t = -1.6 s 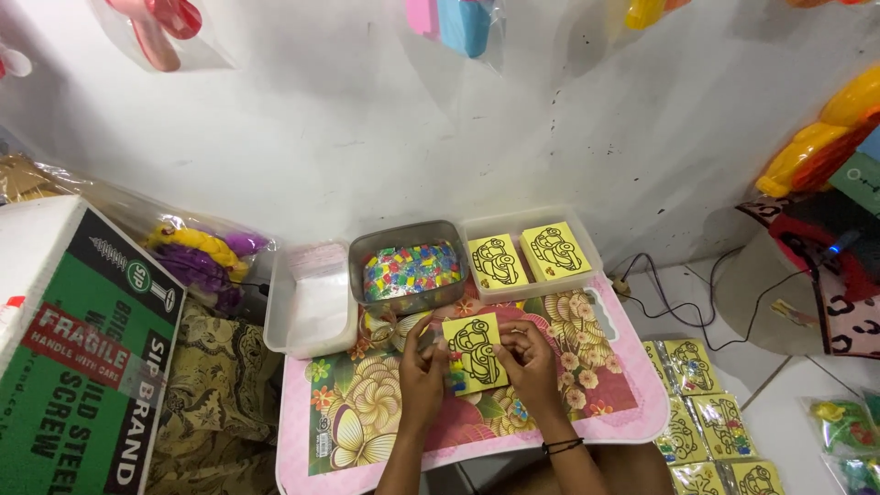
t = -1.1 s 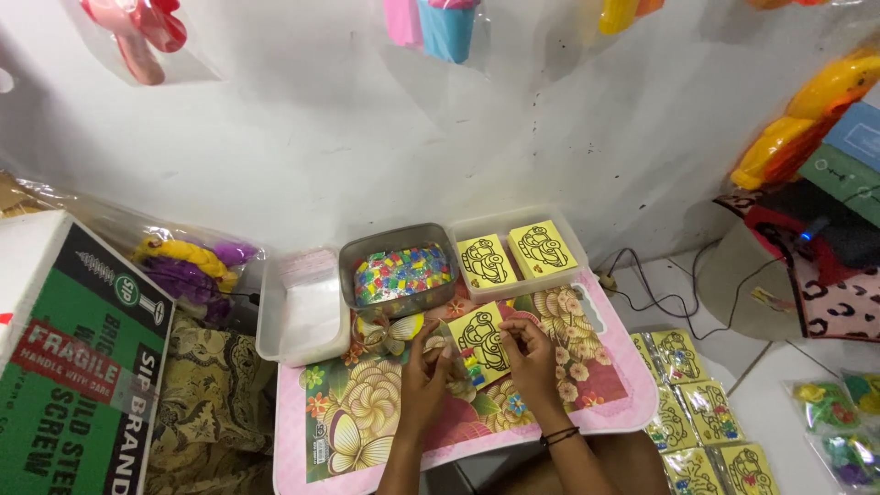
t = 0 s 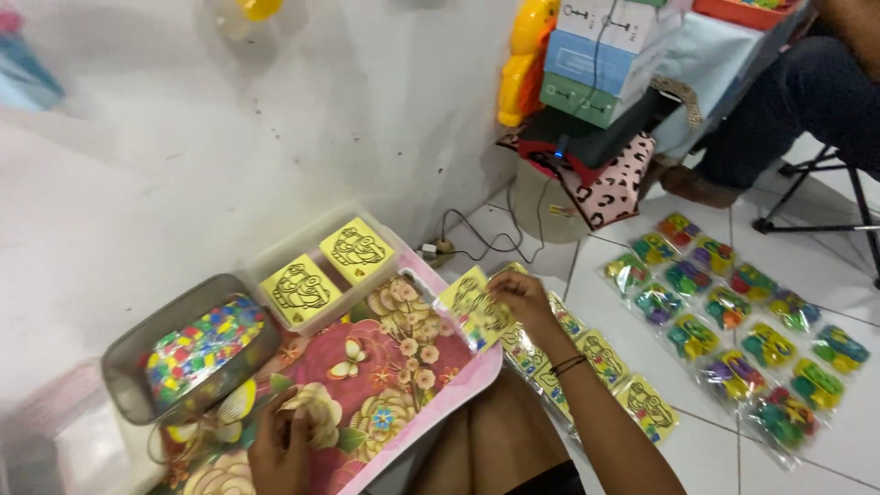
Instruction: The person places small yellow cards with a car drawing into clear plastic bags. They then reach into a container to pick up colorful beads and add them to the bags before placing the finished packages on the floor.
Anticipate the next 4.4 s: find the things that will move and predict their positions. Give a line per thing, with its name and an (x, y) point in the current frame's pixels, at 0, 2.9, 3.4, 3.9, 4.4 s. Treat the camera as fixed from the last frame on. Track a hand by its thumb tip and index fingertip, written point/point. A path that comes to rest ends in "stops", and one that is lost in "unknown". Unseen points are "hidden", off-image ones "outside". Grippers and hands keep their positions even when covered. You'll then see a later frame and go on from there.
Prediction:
bagged yellow car card with beads: (476, 308) (505, 269) (489, 319) stops
left hand: (297, 411)/(293, 390) (313, 405)/(311, 403) (288, 428)/(292, 411) (280, 424)/(282, 406) (152, 453)/(159, 439)
right hand: (491, 294)/(487, 291) (500, 270)/(499, 245) (338, 384)/(317, 364) (297, 404)/(304, 405) (301, 394)/(328, 397)

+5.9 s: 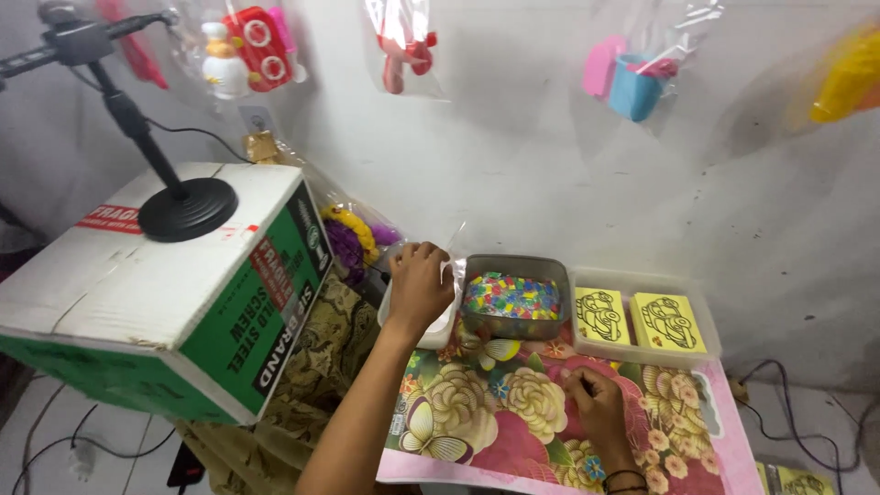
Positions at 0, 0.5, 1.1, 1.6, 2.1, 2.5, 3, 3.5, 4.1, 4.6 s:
clear plastic bag: (448, 257) (569, 352) (560, 371) (561, 367) (560, 376) (560, 379) (555, 388) (558, 386) (559, 391) (560, 384)
left hand: (450, 268)/(448, 264) (541, 380)/(556, 370) (545, 387)/(534, 344) (540, 375)/(543, 384) (532, 365)/(529, 384) (528, 368)/(530, 378) (527, 371)/(528, 380) (521, 366)/(514, 388) (527, 371)/(525, 385) (521, 365)/(520, 380)
right hand: (566, 376)/(571, 398) (605, 388)/(567, 357) (591, 369)/(591, 362) (605, 369)/(609, 362) (597, 370)/(599, 364) (599, 374)/(590, 371) (592, 373)/(576, 361) (610, 371)/(580, 360) (611, 369)/(585, 355) (635, 373)/(597, 354)

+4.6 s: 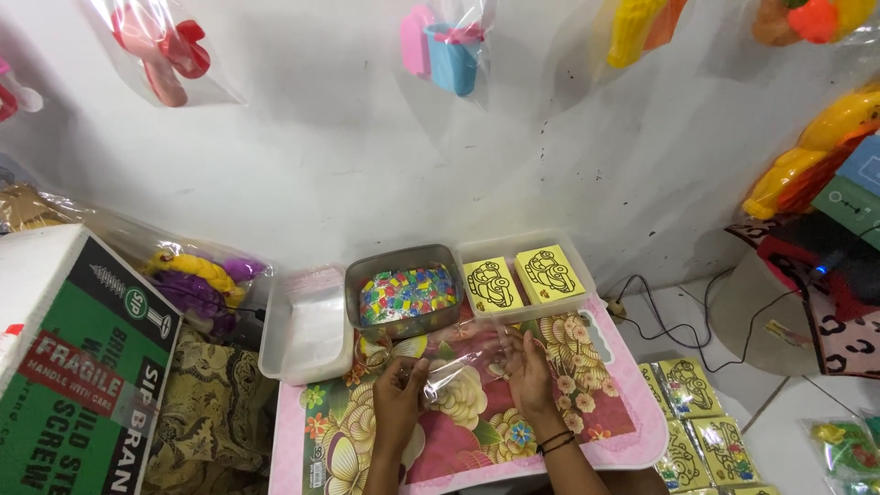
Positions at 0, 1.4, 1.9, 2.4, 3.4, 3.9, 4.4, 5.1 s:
yellow card with car drawing: (490, 286) (490, 286) (489, 284) (490, 278) (511, 341) (534, 340) (536, 340) (531, 346)
right hand: (528, 332)/(493, 325) (527, 277)/(535, 263) (502, 292)/(511, 273) (505, 291)/(517, 293) (513, 361)/(537, 306) (550, 339)/(563, 332) (548, 350)/(575, 323) (546, 355)/(567, 324)

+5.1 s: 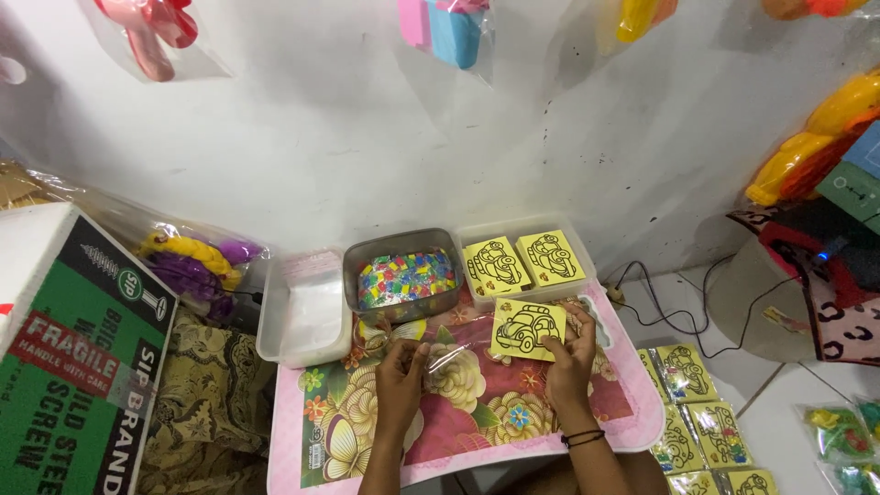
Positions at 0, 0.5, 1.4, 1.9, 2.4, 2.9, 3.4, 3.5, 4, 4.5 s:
yellow card with car drawing: (528, 330) (518, 343) (493, 349) (488, 350) (475, 350) (470, 350) (460, 354) stops
left hand: (425, 345)/(428, 358) (431, 348)/(435, 361) (435, 349)/(437, 368) (438, 351)/(442, 363) (448, 360)/(443, 362) (443, 356)/(439, 356) (445, 357)/(442, 349) (447, 358)/(444, 350) (435, 352)/(448, 355) (431, 352)/(441, 362)
right hand: (542, 339)/(564, 308) (536, 332)/(546, 310) (507, 343)/(514, 321) (510, 343)/(530, 307) (514, 342)/(528, 304) (509, 346)/(526, 305) (505, 352)/(517, 307) (503, 354)/(515, 307) (504, 351)/(511, 307) (529, 331)/(535, 309)

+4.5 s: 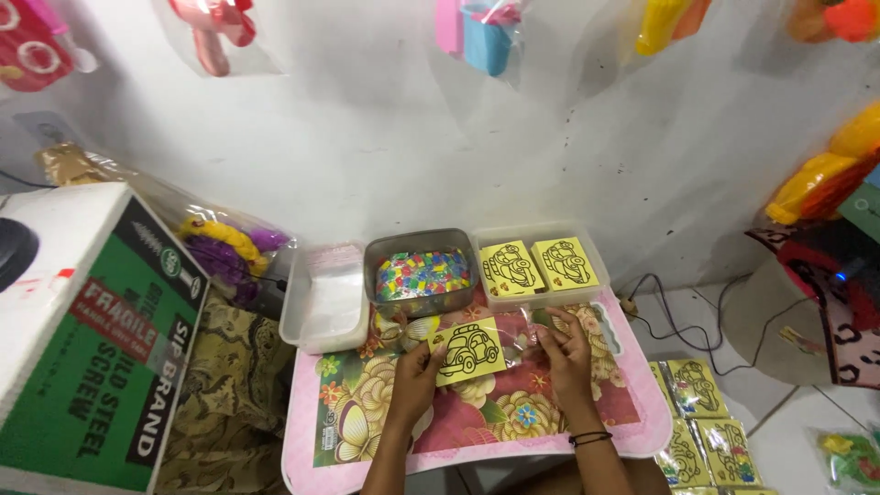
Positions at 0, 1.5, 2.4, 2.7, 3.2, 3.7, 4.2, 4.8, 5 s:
clear plastic bag: (483, 345) (458, 355) (459, 355) (459, 354) (462, 353) (462, 354) (463, 354) stops
yellow card with car drawing: (466, 351) (449, 357) (450, 358) (449, 357) (447, 358) (447, 358) (447, 358) (450, 363) (451, 364)
small packet of colorful beads: hidden hidden hidden (395, 274) (432, 256) (447, 241) (527, 338) (492, 340) (472, 340)
left hand: (444, 346)/(453, 357) (425, 352)/(437, 349) (426, 350)/(435, 354) (425, 351)/(435, 351) (424, 352)/(434, 358) (424, 353)/(432, 364) (425, 354)/(434, 358) stops
right hand: (540, 332)/(547, 312) (379, 286)/(397, 289) (398, 285)/(415, 294) (403, 285)/(403, 294) (450, 268)/(433, 270) (463, 253)/(456, 254) (540, 334)/(537, 321) (501, 341)/(503, 316) (486, 341)/(490, 312)

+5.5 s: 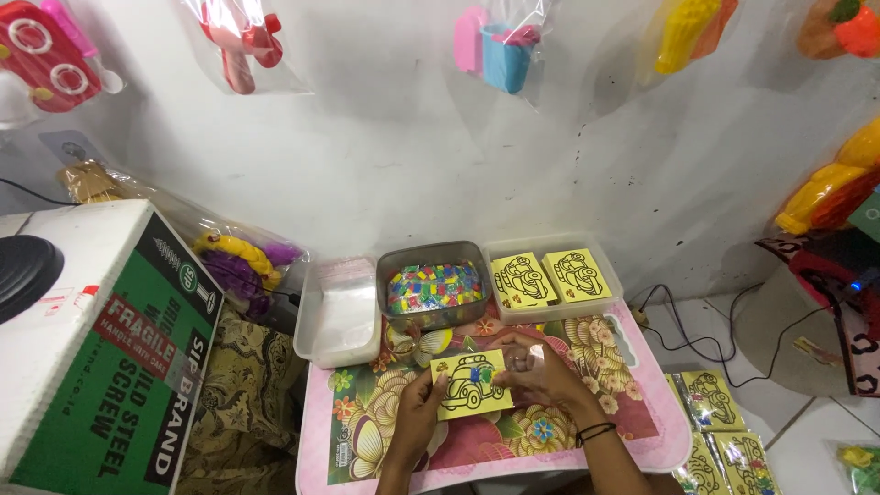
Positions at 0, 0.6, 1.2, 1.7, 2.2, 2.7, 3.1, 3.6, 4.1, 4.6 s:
clear plastic bag: (488, 381) (489, 387) (497, 387) (498, 388) (497, 388) (486, 378) (469, 362) (472, 365) (481, 392) (470, 377)
yellow card with car drawing: (472, 384) (476, 389) (483, 389) (483, 391) (484, 391) (473, 381) (454, 368) (457, 369) (466, 398) (458, 383)
small packet of colorful beads: (477, 373) (474, 373) (471, 371) (469, 373) (466, 372) (448, 367) (430, 357) (434, 357) (442, 380) (433, 367)
left hand: (447, 375)/(460, 372) (456, 379)/(466, 382) (463, 382)/(474, 386) (462, 382)/(474, 386) (463, 383)/(472, 393) (448, 375)/(453, 391) (428, 370)/(439, 373) (429, 369)/(439, 380) (435, 386)/(447, 395) (429, 374)/(440, 386)
right hand: (492, 381)/(491, 355) (492, 376)/(486, 357) (491, 364)/(494, 362) (486, 376)/(490, 370) (484, 379)/(491, 368) (541, 331)/(529, 340) (521, 353)/(512, 351) (555, 357)/(555, 326) (460, 341)/(446, 330) (409, 358)/(406, 350)

